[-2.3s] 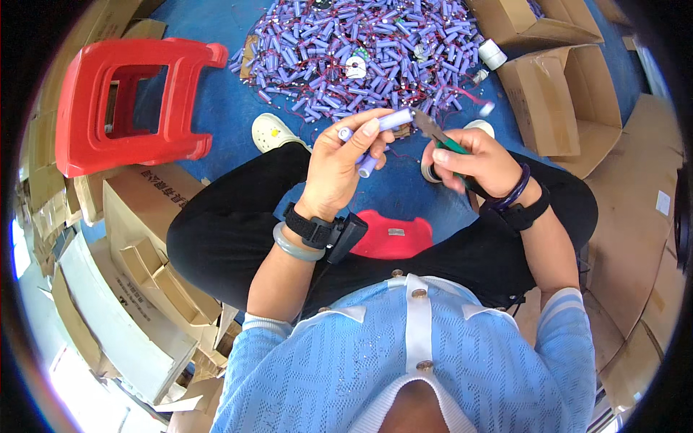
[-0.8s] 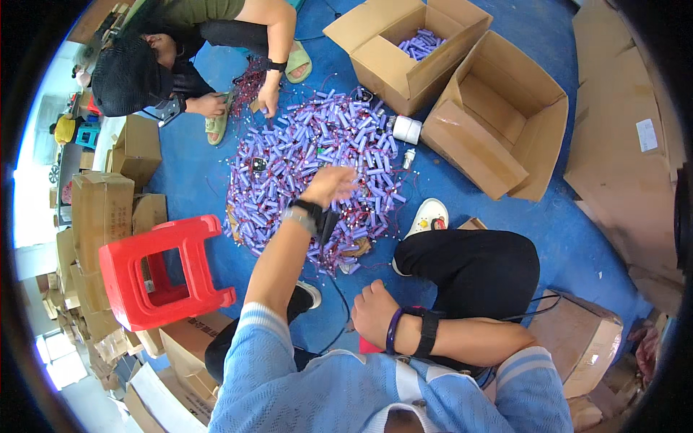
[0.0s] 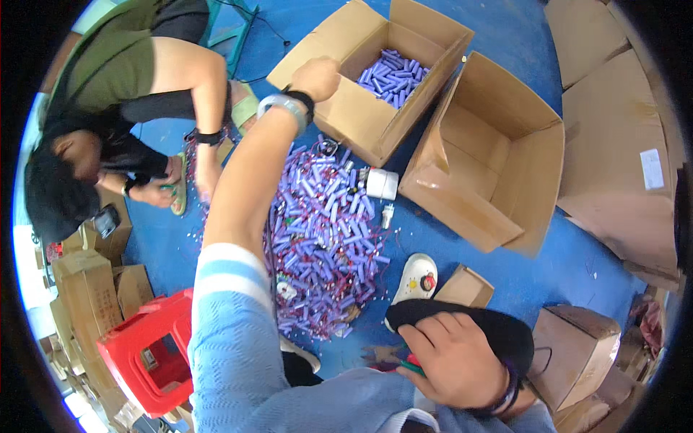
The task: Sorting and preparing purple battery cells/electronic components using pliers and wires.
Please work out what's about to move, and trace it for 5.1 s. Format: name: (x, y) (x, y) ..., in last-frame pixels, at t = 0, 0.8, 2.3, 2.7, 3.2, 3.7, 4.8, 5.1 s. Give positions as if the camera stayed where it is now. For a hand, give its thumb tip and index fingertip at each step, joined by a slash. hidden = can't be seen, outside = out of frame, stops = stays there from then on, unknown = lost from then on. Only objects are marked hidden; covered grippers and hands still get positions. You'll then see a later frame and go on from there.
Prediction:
green-handled pliers: (412, 366) (485, 314) (302, 416) (322, 407) (340, 385) (335, 392) (348, 371) (332, 384)
purple battery cell: hidden hidden (252, 429) outside (298, 396) (300, 401) (287, 395) (294, 392)
left hand: (333, 76)/(333, 75) (365, 59)/(361, 57) outside/(247, 422) outside (298, 402)/(296, 388) (302, 405)/(301, 393) (282, 399)/(280, 389) (289, 397)/(288, 380)
right hand: (408, 366)/(410, 334) (485, 315)/(482, 283) (305, 427)/(295, 410) (320, 413)/(310, 400) (338, 387)/(328, 379) (338, 392)/(320, 387) (357, 378)/(348, 364) (336, 386)/(324, 378)

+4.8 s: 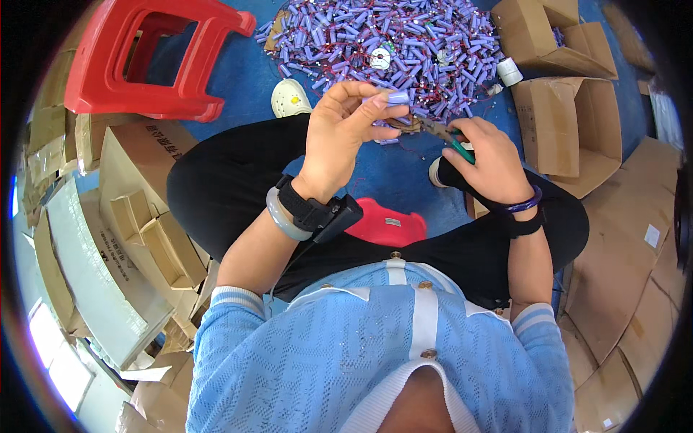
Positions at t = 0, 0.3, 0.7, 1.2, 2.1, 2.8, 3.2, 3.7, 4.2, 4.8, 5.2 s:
green-handled pliers: (449, 140) (449, 130) (447, 126) (448, 131) (419, 167) (406, 165) (400, 164) (436, 110) (439, 123) (457, 129) (456, 134)
purple battery cell: (394, 99) (396, 106) (400, 103) (410, 113) (355, 118) (337, 110) (338, 113) (377, 152) (390, 157) (375, 141) (381, 151)
purple battery cell: hidden hidden hidden hidden hidden hidden hidden (419, 140) (418, 153) (409, 120) (417, 139)
left hand: (382, 99)/(386, 88) (389, 106)/(398, 91) (392, 107)/(402, 92) (409, 123)/(416, 105) (355, 94)/(385, 89) (291, 70)/(367, 79) (306, 78)/(373, 89) (406, 149)/(413, 132) (414, 163)/(419, 141) (403, 131)/(409, 111) (411, 146)/(418, 135)
right hand: (454, 154)/(459, 132) (446, 138)/(454, 113) (446, 132)/(455, 104) (441, 150)/(438, 146) (424, 174)/(428, 167) (401, 151)/(398, 147) (401, 166)/(401, 155) (431, 135)/(422, 135) (432, 143)/(423, 143) (451, 135)/(451, 108) (453, 141)/(448, 114)

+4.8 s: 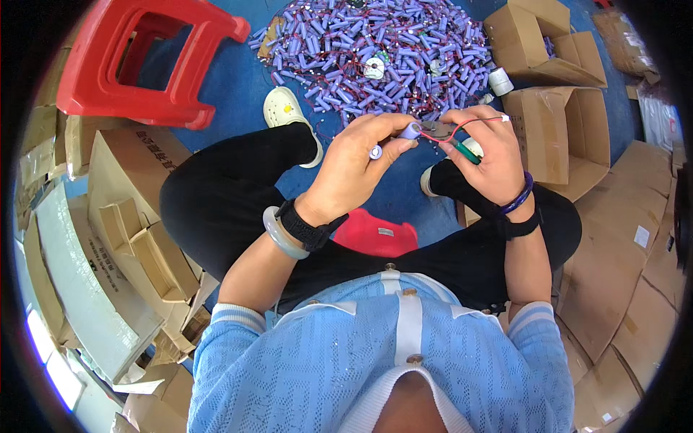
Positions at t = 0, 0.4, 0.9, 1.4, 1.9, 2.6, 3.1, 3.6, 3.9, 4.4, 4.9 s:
green-handled pliers: (455, 141) (454, 146) (455, 146) (447, 159) (456, 150) (452, 148) (448, 150) (446, 150) (487, 120) (446, 146) (446, 149)
purple battery cell: (375, 153) (381, 163) (377, 156) (380, 167) (371, 161) (376, 159) (380, 162) (381, 162) (366, 153) (376, 160) (376, 161)
purple battery cell: (409, 132) (417, 151) (413, 144) (414, 153) (408, 138) (407, 133) (410, 137) (411, 134) (396, 122) (406, 130) (404, 135)
left hand: (404, 143)/(409, 123) (411, 159)/(417, 147) (414, 155)/(420, 151) (412, 170)/(416, 156) (406, 157)/(412, 133) (395, 140)/(411, 121) (398, 146)/(414, 125) (402, 147)/(412, 127) (392, 135)/(398, 119) (394, 139)/(409, 119) (399, 143)/(408, 123)
right hand: (449, 147)/(450, 121) (451, 153)/(447, 126) (447, 155)/(446, 132) (440, 178)/(429, 164) (451, 168)/(423, 166) (455, 158)/(460, 138) (455, 160)/(454, 137) (439, 159)/(441, 139) (461, 134)/(457, 128) (450, 157)/(450, 135) (448, 159)/(447, 137)

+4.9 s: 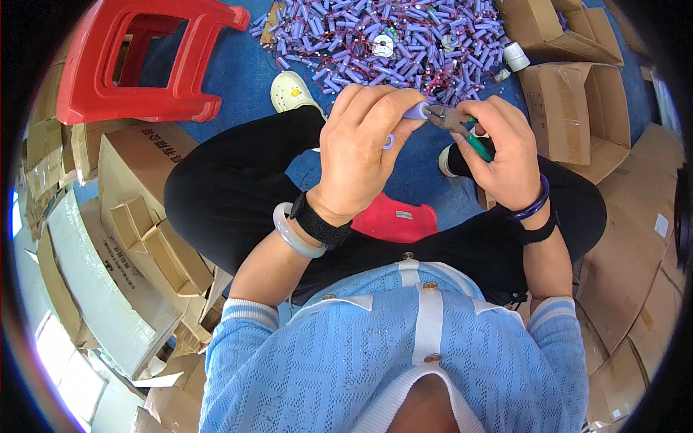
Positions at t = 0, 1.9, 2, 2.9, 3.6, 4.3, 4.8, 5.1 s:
green-handled pliers: (463, 127) (478, 129) (477, 125) (479, 102) (462, 132) (462, 132) (462, 145) (492, 128)
purple battery cell: (388, 142) (360, 115) (360, 115) (389, 133) (391, 133) (393, 133) (401, 144) (384, 134)
purple battery cell: (417, 111) (401, 99) (403, 100) (409, 115) (413, 118) (415, 118) (421, 134) (411, 120)
left hand: (412, 121)/(420, 98) (405, 99)/(408, 92) (406, 101)/(408, 93) (427, 130)/(434, 122) (425, 131)/(427, 117) (426, 131)/(428, 112) (430, 145)/(431, 133) (420, 127)/(426, 115)
right hand: (466, 138)/(464, 113) (461, 142)/(469, 121) (456, 142)/(465, 119) (464, 124)/(467, 106) (460, 149)/(458, 122) (462, 149)/(459, 121) (454, 162)/(453, 146) (486, 153)/(466, 166)

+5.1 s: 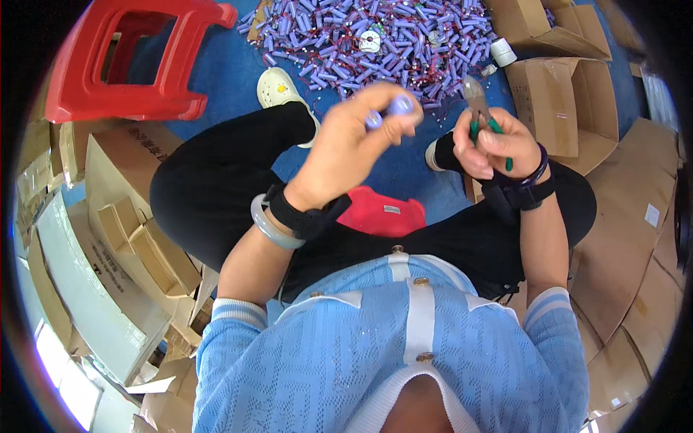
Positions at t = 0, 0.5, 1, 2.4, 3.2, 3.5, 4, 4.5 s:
green-handled pliers: (481, 115) (414, 131) (341, 117) (491, 62) (440, 123) (442, 101) (448, 103) (470, 98)
purple battery cell: (372, 121) (296, 97) (271, 102) (371, 106) (357, 94) (362, 92) hidden hidden
purple battery cell: (400, 107) (306, 86) (268, 89) (379, 95) hidden hidden hidden hidden
purple battery cell: hidden hidden hidden (408, 82) (382, 87) (391, 82) (403, 91) (407, 102)
left hand: (409, 114)/(415, 102) (279, 55)/(313, 46) (246, 64)/(279, 51) (410, 95)/(415, 72) (384, 78)/(394, 73) (394, 84)/(397, 74) (405, 95)/(407, 84) (416, 112)/(417, 99)
right hand: (475, 140)/(455, 153) (419, 142)/(420, 133) (348, 124)/(348, 118) (462, 86)/(461, 74) (443, 131)/(442, 108) (447, 117)/(446, 91) (449, 117)/(448, 93) (461, 119)/(442, 125)

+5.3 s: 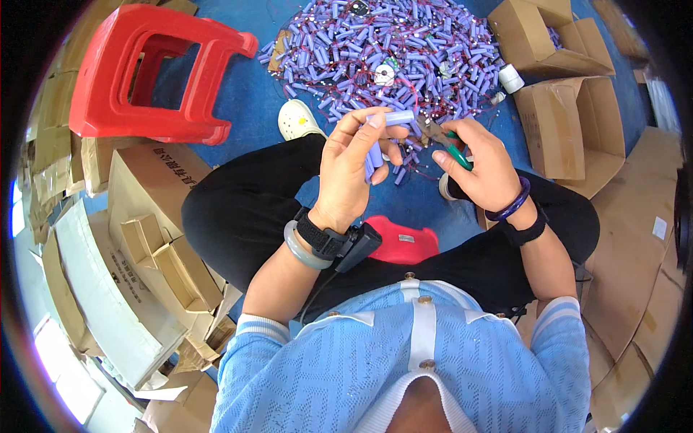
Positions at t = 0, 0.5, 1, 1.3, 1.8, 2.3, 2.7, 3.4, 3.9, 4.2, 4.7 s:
green-handled pliers: (445, 141) (449, 138) (449, 136) (459, 133) (445, 160) (455, 140) (419, 205) (415, 153) (407, 89) (432, 115) (451, 116)
purple battery cell: (368, 166) hidden hidden hidden hidden hidden (330, 154) hidden hidden hidden hidden
purple battery cell: (376, 154) hidden hidden hidden hidden hidden (334, 143) hidden hidden hidden hidden
purple battery cell: (392, 118) (395, 118) (399, 117) (407, 118) (408, 142) (402, 139) (332, 127) hidden hidden hidden hidden
purple battery cell: hidden hidden hidden hidden hidden hidden hidden hidden (389, 101) (406, 131) (378, 111)
left hand: (373, 117)/(386, 113) (388, 125)/(390, 108) (397, 131)/(396, 107) (394, 124)/(393, 109) (419, 161)/(418, 150) (414, 153)/(411, 135) (318, 104)/(345, 99) (350, 121)/(358, 120) (376, 109)/(382, 107) (403, 131)/(408, 127) (383, 116)/(387, 102)
right hand: (438, 157)/(444, 130) (439, 154)/(445, 129) (438, 151)/(445, 129) (446, 151)/(449, 136) (440, 181)/(432, 180) (468, 143)/(444, 158) (424, 207)/(425, 195) (403, 188)/(403, 181) (394, 107)/(391, 106) (415, 142)/(411, 135) (449, 129)/(450, 104)

